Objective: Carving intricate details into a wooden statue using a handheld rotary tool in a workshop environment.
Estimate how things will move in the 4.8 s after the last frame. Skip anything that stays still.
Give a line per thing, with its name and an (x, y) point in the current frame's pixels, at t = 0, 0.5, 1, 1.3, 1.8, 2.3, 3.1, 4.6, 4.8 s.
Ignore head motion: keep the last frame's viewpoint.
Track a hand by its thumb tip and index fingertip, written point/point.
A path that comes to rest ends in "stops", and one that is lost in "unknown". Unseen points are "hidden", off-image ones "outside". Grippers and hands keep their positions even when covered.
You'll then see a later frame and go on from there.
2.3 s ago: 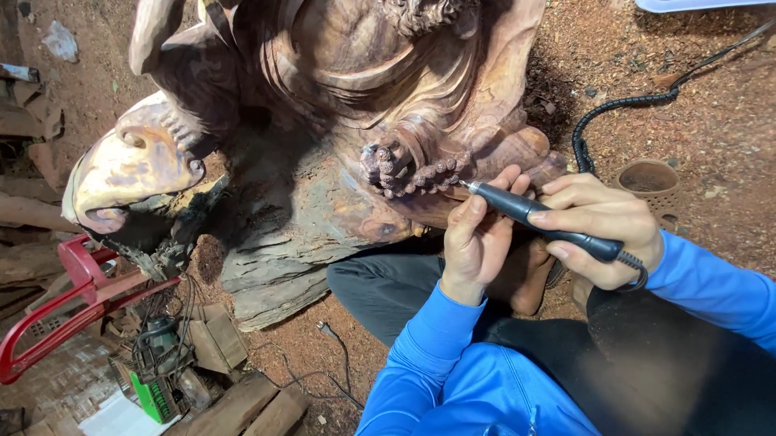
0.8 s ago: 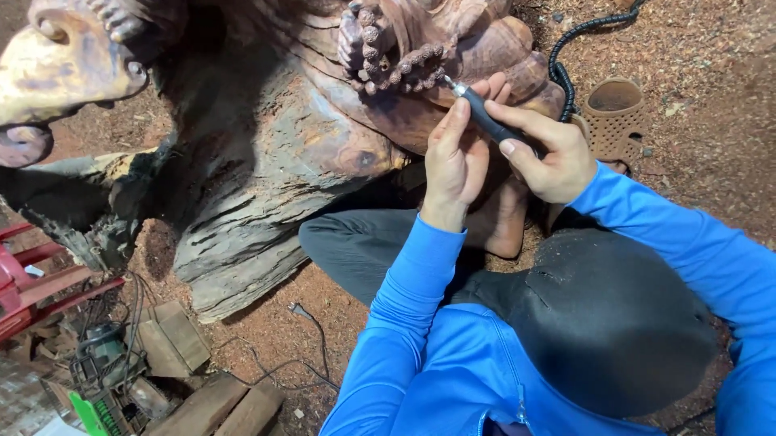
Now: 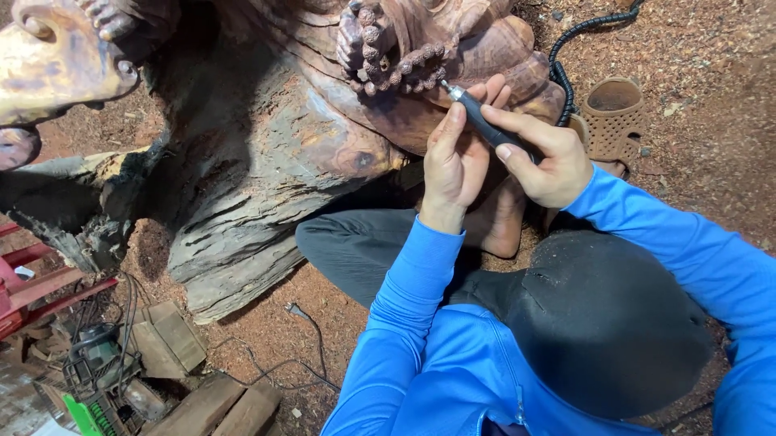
black handheld rotary carving tool: (497, 132) (499, 133) (502, 130) (502, 126) (506, 127) (501, 125) (502, 123) (520, 120) (520, 121)
left hand: (458, 109)/(481, 89) (459, 109)/(482, 89) (462, 106)/(486, 86) (461, 102)/(486, 82) (461, 105)/(484, 84) (461, 101)/(485, 80) (461, 97)/(485, 78) (470, 107)/(497, 88) (472, 111)/(496, 90)
right hand: (507, 154)/(489, 114) (510, 154)/(491, 113) (512, 152)/(494, 109) (514, 145)/(494, 106) (516, 145)/(496, 108) (515, 149)/(495, 106) (515, 143)/(495, 101) (532, 138)/(507, 103) (535, 139)/(509, 106)

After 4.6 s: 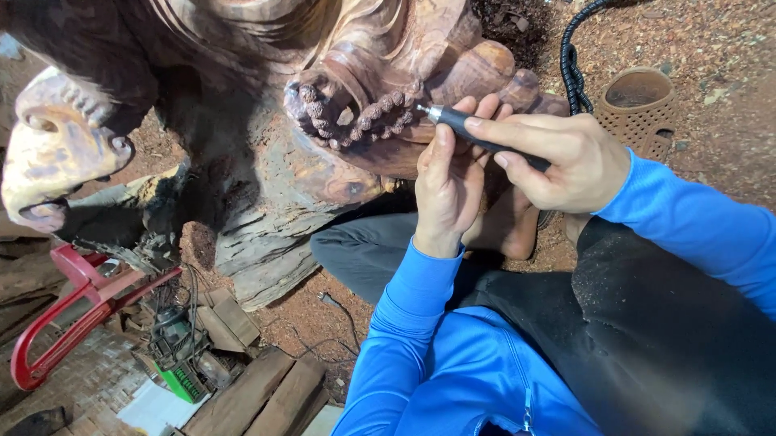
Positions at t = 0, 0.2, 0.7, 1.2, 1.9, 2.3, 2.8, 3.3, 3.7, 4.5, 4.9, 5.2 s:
black handheld rotary carving tool: (497, 140) (497, 143) (496, 147) (492, 153) (489, 147) (492, 172) (490, 160) (491, 165) (499, 158) (479, 173) stops
left hand: (442, 129)/(472, 101) (444, 133)/(470, 105) (444, 133)/(476, 105) (438, 129)/(463, 93) (451, 121)/(471, 91) (441, 125)/(468, 108) (434, 105)/(468, 84) (426, 112)/(458, 82) (432, 107)/(460, 69) (417, 118)/(449, 98) (422, 119)/(454, 98) (426, 119)/(460, 98)
right hand: (512, 161)/(477, 128) (515, 162)/(480, 132) (516, 169)/(475, 135) (518, 183)/(453, 138) (518, 182)/(449, 136) (515, 216)/(454, 136) (499, 200)/(443, 132) (499, 192)/(446, 124) (505, 189)/(453, 120) (489, 208)/(436, 136) (482, 204)/(438, 134) (486, 214)/(438, 145)

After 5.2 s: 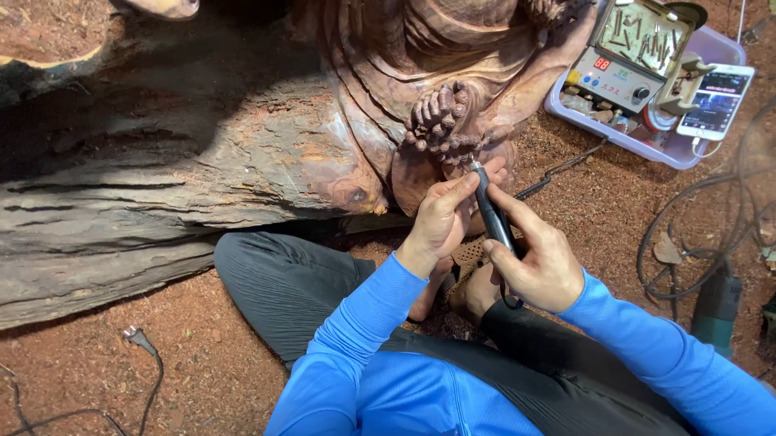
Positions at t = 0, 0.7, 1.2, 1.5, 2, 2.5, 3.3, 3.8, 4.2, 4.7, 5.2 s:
black handheld rotary carving tool: (496, 223) (489, 230) (502, 226) (501, 225) (509, 227) (514, 224) (530, 219) (530, 218) (524, 222) (511, 223) (495, 246)
left hand: (473, 173)/(495, 177) (472, 183)/(492, 184) (483, 191)/(497, 183) (480, 191)/(495, 181) (491, 191)/(505, 181) (488, 192)/(502, 182) (509, 183)/(523, 183) (509, 183)/(522, 184) (498, 188)/(510, 185) (485, 191)/(498, 181) (474, 192)/(497, 192)
right hand: (494, 251)/(493, 191) (482, 258)/(487, 199) (506, 248)/(499, 208) (503, 246)/(497, 205) (509, 247)/(502, 205) (522, 249)/(509, 207) (530, 243)/(515, 201) (533, 241)/(516, 201) (527, 242)/(510, 204) (516, 245)/(502, 207) (500, 272)/(485, 222)

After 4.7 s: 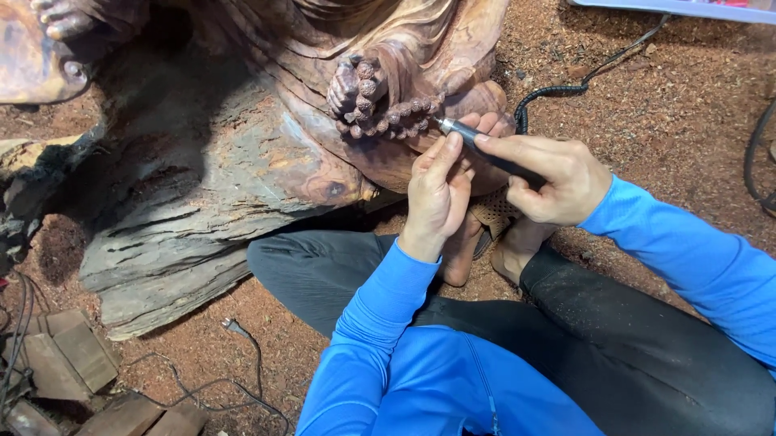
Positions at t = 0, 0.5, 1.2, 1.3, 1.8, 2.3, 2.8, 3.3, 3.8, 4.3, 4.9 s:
black handheld rotary carving tool: (502, 157) (481, 195) (462, 180) (452, 178) (452, 166) (443, 166) (439, 165) (447, 166) (445, 165) (447, 168) (490, 168)
left hand: (457, 134)/(472, 114) (441, 143)/(470, 130) (429, 143)/(454, 106) (423, 139)/(443, 127) (426, 137)/(445, 127) (416, 135)/(438, 127) (413, 134)/(439, 125) (428, 136)/(442, 126) (425, 136)/(443, 126) (423, 136)/(443, 130) (430, 138)/(449, 129)
right hand: (520, 178)/(481, 146) (490, 224)/(459, 174) (457, 217)/(438, 203) (448, 212)/(431, 197) (450, 196)/(438, 188) (444, 197)/(434, 187) (438, 191)/(426, 181) (443, 192)/(431, 180) (440, 192)/(428, 182) (445, 194)/(435, 188) (487, 179)/(478, 133)

